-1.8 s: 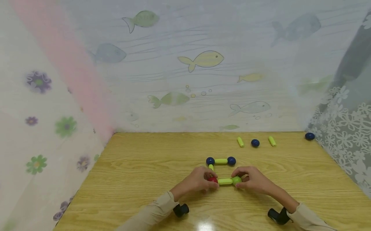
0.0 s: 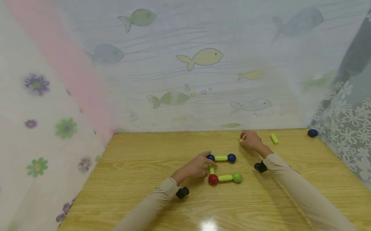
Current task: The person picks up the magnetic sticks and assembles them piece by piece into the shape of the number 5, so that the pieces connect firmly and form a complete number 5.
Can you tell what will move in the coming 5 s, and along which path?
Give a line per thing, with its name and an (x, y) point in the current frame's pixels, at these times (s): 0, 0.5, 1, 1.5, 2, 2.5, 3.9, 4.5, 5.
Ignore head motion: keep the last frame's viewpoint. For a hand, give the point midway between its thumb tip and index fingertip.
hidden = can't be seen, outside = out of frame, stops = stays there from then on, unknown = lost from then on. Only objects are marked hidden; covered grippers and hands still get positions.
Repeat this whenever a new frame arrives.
yellow-green magnetic stick: (241, 139) (243, 142) (244, 143) (249, 160) (249, 178) (244, 187) (238, 186) stops
left hand: (209, 171) (210, 170) (212, 169) (214, 171) (214, 169) (213, 169) (211, 155) stops
right hand: (238, 141) (240, 144) (244, 145) (248, 159) (248, 177) (243, 186) (236, 180) (239, 173) (254, 151)

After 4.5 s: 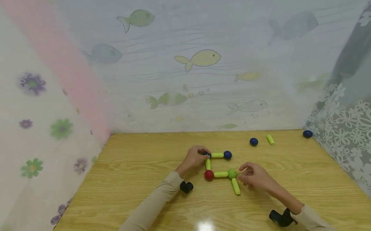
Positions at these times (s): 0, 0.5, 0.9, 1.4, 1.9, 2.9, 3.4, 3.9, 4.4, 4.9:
dark blue magnetic ball: (254, 142) (254, 142) (254, 142) (252, 143) (253, 153) (250, 187) (244, 199) (241, 200) stops
right hand: (236, 173) (251, 152) (251, 140) (247, 143) (250, 152) (247, 183) (240, 197) (234, 196) (230, 198) (229, 197)

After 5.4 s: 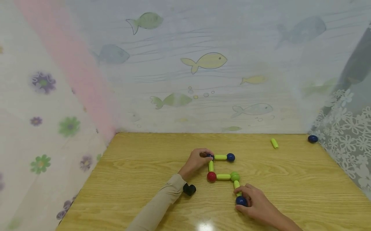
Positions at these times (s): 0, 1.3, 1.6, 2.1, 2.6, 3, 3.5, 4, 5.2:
yellow-green magnetic stick: (275, 144) (275, 144) (275, 144) (275, 144) (273, 143) (269, 145) (266, 149) (261, 158) (236, 189)
right hand: (231, 199) (246, 178) (259, 162) (274, 145) (270, 143) (269, 145) (266, 148) (260, 159) (233, 189)

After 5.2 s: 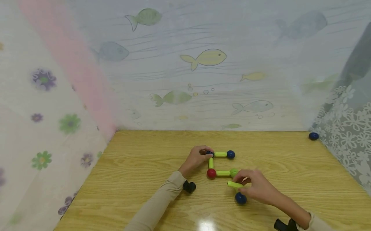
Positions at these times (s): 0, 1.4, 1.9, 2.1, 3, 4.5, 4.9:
yellow-green magnetic stick: (235, 185) (227, 198) stops
right hand: (233, 186) (225, 199) (225, 200) (224, 199) (232, 187) (306, 136) (306, 136)

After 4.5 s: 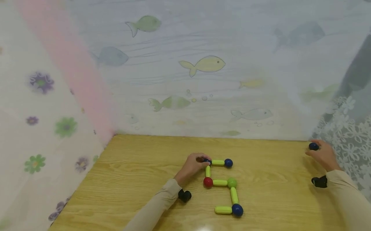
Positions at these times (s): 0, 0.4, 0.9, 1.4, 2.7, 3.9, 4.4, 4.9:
dark blue magnetic ball: (314, 147) (311, 145) (295, 152) (281, 161) (229, 196) (210, 210) stops
right hand: (306, 145) (306, 145) (289, 151) (277, 159) (227, 194) (209, 209) stops

